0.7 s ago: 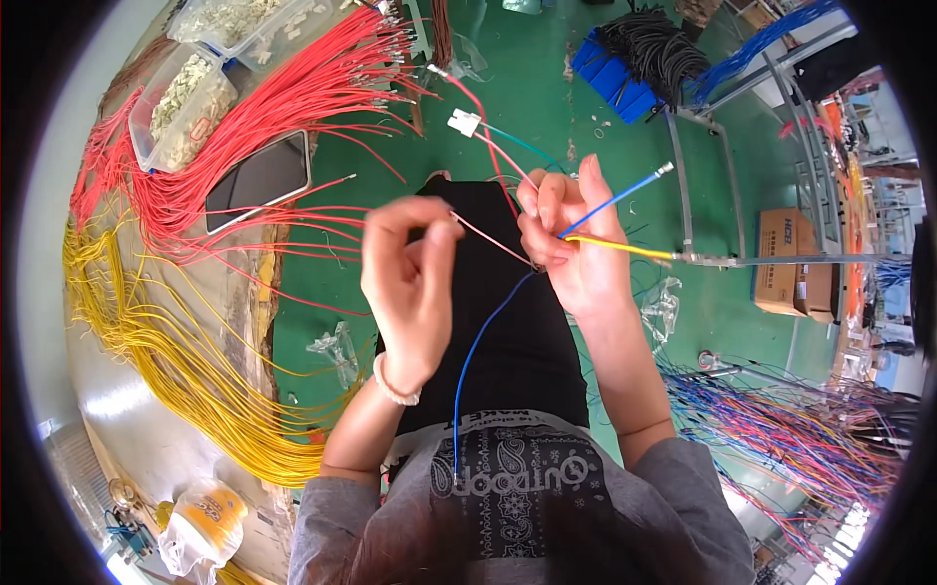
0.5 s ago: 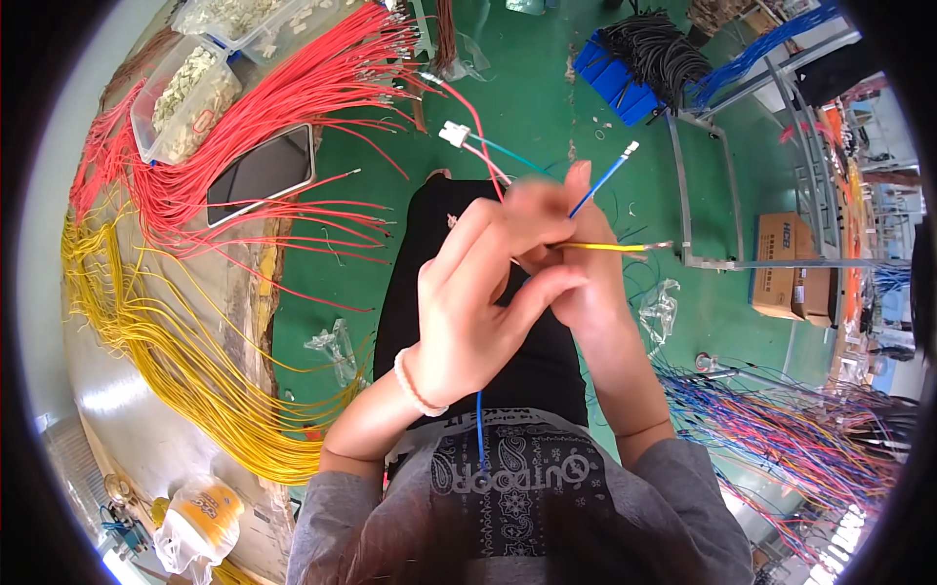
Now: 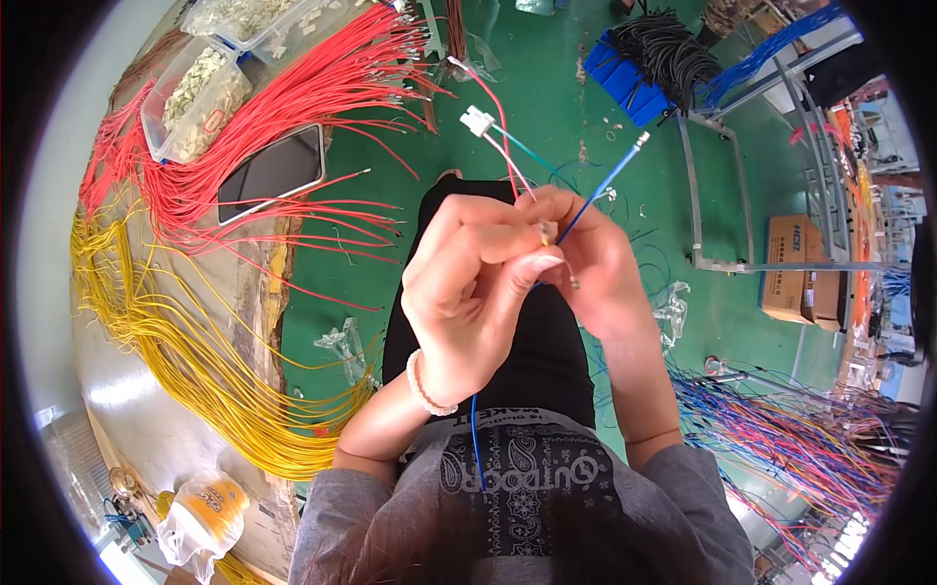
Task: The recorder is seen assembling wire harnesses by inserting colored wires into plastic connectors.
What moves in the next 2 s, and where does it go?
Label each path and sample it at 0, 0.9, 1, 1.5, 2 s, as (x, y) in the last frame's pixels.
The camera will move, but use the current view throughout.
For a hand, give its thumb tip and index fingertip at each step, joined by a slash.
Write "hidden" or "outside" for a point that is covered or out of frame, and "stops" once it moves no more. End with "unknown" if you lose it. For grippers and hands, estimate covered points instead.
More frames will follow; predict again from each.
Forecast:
multicolored wire harness with white connector: (549, 243) (557, 251) (553, 250) (557, 255) (570, 244)
left hand: (559, 256)/(543, 239) (496, 200)/(497, 206) (529, 229)/(520, 235) (507, 249)/(500, 248) (539, 232)/(533, 208)
right hand: (635, 233)/(529, 230) (651, 226)/(615, 194) (575, 227)/(561, 200) (563, 208)/(557, 199) (557, 225)/(543, 211)

